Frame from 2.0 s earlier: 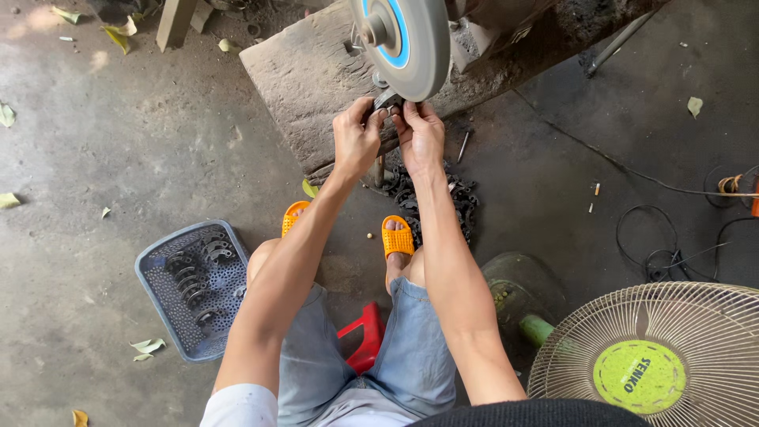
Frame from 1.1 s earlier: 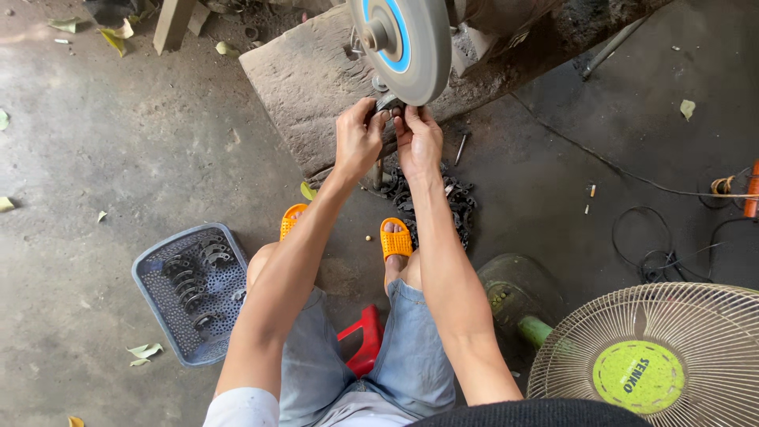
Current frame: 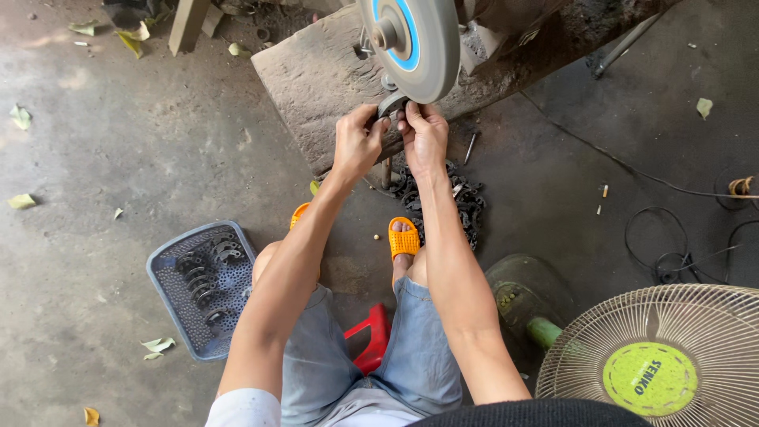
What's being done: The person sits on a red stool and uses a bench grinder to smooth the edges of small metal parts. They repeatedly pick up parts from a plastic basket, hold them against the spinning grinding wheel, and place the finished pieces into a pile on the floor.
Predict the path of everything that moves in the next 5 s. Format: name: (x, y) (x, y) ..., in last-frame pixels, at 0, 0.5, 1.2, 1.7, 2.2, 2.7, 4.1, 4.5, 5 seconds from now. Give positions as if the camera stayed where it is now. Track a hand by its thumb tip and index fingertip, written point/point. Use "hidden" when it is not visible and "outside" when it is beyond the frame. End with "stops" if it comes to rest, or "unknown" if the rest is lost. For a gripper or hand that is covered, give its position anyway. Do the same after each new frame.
left hand: (388, 118)/(382, 123) (391, 116)/(392, 120) (387, 132)/(388, 142) (384, 126)/(388, 122) (390, 135)/(395, 137) (380, 127)/(385, 123) (384, 120)/(385, 123) (395, 111)/(393, 113) (381, 121)/(381, 117)

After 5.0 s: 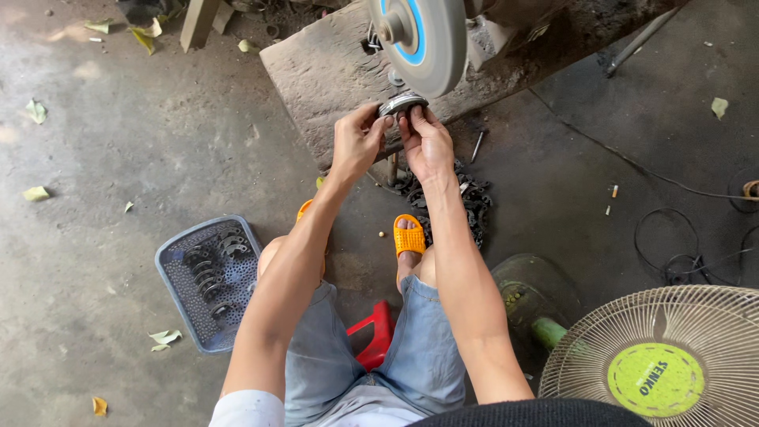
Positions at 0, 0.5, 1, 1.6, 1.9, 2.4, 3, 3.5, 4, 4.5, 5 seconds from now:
curved grey metal clutch shoe: (402, 104) (402, 96) (403, 124) (418, 110) (424, 101) (393, 97) (414, 104) (400, 101) (421, 106) (425, 100) (401, 108)
left hand: (386, 114)/(386, 110) (399, 103)/(395, 105) (414, 153)/(393, 151) (404, 125)/(406, 123) (417, 105)/(417, 106) (378, 115)/(381, 115) (395, 108)/(397, 102) (386, 115)/(388, 114) (401, 114)/(405, 114) (407, 110)/(410, 120) (398, 134)/(406, 135)
right hand: (416, 106)/(413, 104) (424, 94)/(422, 94) (407, 109)/(399, 113) (428, 111)/(424, 112) (443, 98)/(440, 100) (404, 94)/(401, 93) (428, 109)/(426, 107) (416, 98)/(414, 95) (434, 112)/(428, 109) (438, 100)/(434, 99) (412, 103)/(408, 104)

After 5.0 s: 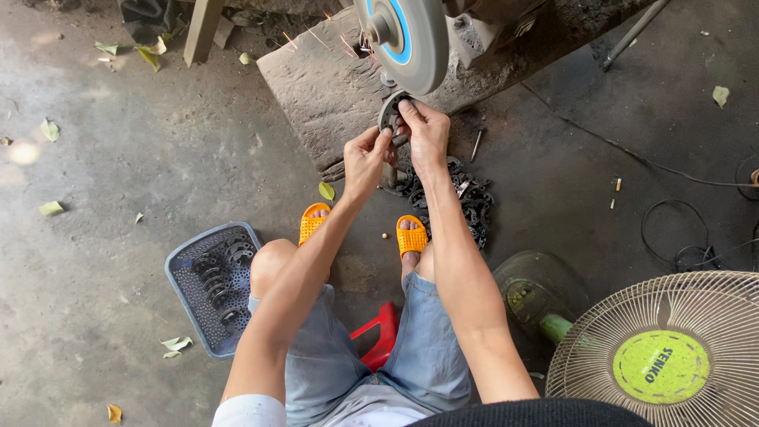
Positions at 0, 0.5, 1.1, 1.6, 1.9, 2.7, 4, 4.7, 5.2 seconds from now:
curved grey metal clutch shoe: (390, 107) (414, 98) (396, 108) (371, 142) (330, 171) (211, 280) (225, 261) hidden hidden
left hand: (389, 132)/(396, 132) (400, 106)/(394, 95) (382, 127)/(379, 122) (385, 169)/(375, 154) (343, 201)/(333, 185) (218, 315)/(223, 299) (220, 276)/(217, 280) (215, 233)/(209, 227) (417, 227)/(422, 209)
right hand: (401, 102)/(398, 103) (431, 100)/(429, 99) (410, 100)/(408, 96) (377, 122)/(371, 125) (331, 153)/(330, 161) (278, 241)/(278, 245) (317, 234)/(319, 230) (380, 221)/(375, 214) (469, 271)/(474, 268)

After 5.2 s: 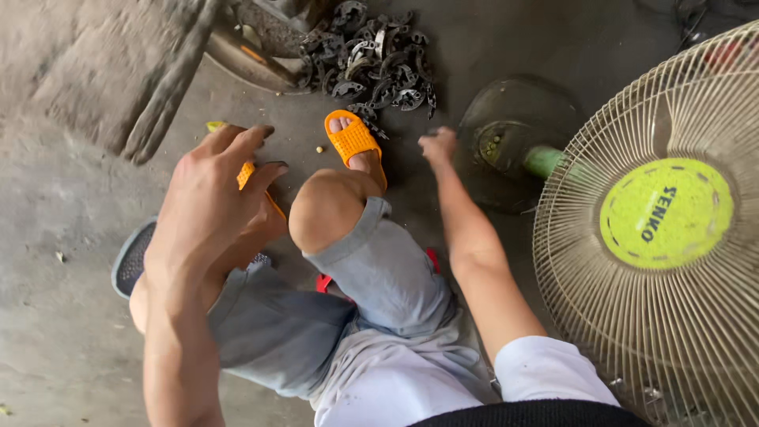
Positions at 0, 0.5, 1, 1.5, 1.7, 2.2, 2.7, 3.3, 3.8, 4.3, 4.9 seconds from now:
curved dark metal clutch shoe: hidden (377, 116) (317, 46) (178, 58) (177, 69) (330, 15) (359, 25) hidden hidden hidden hidden
curved metal clutch shoe with shiny rim: hidden hidden hidden hidden hidden hidden (424, 77) (421, 94) (271, 40) outside outside
left hand: (276, 168)/(270, 133) (276, 148)/(267, 119) (282, 171)/(260, 159) (172, 99)/(160, 68) (180, 100)/(172, 71) (284, 138)/(247, 146) (276, 159)/(286, 136) (281, 145)/(263, 118) (257, 121)/(234, 73) (103, 21)/(110, 35) outside
right hand: (423, 141)/(428, 135) (381, 125)/(383, 128) (315, 69)/(317, 12) (212, 47)/outside (207, 57)/outside (339, 2)/(337, 3) (421, 79)/(433, 84) (411, 95)/(427, 89) (257, 66)/(252, 44) outside outside

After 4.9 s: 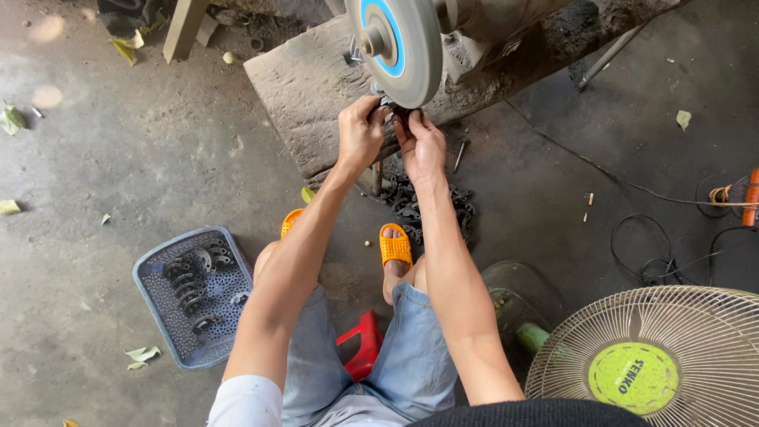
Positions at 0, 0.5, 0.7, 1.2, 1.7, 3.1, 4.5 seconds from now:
curved metal clutch shoe with shiny rim: (396, 107) (393, 103) (390, 104) (400, 110) (402, 110) (395, 107) (380, 103)
left hand: (387, 103)/(388, 108) (384, 101)/(385, 104) (381, 104)/(381, 109) (392, 107)/(391, 112) (393, 105)/(393, 108) (388, 109)/(387, 111) (367, 108)/(367, 109)
right hand: (415, 108)/(409, 106) (413, 106)/(408, 103) (410, 108)/(405, 105) (419, 112)/(412, 110) (422, 111)/(415, 106) (417, 108)/(411, 106) (398, 106)/(394, 103)

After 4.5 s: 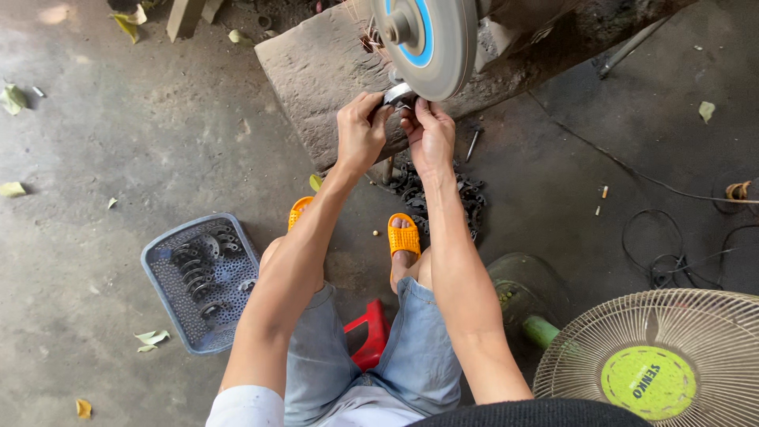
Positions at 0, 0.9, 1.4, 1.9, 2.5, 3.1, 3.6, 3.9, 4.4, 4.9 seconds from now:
curved metal clutch shoe with shiny rim: (401, 95) (411, 95) (399, 92) (418, 102) (420, 99) (405, 96) (416, 98) (390, 91) (406, 108) (397, 100)
left hand: (388, 101)/(388, 102) (404, 97)/(401, 96) (389, 99)/(386, 98) (409, 107)/(405, 108) (414, 94)/(409, 99) (399, 106)/(395, 109) (411, 99)/(409, 103) (378, 107)/(375, 112) (394, 127)/(393, 125) (387, 120)/(388, 120)
right hand: (419, 98)/(415, 95) (431, 98)/(427, 94) (418, 97)/(414, 93) (441, 103)/(434, 102) (444, 98)/(436, 96) (426, 96)/(422, 97) (441, 97)/(433, 96) (408, 92)/(401, 91) (424, 106)/(418, 104) (414, 98)/(406, 97)

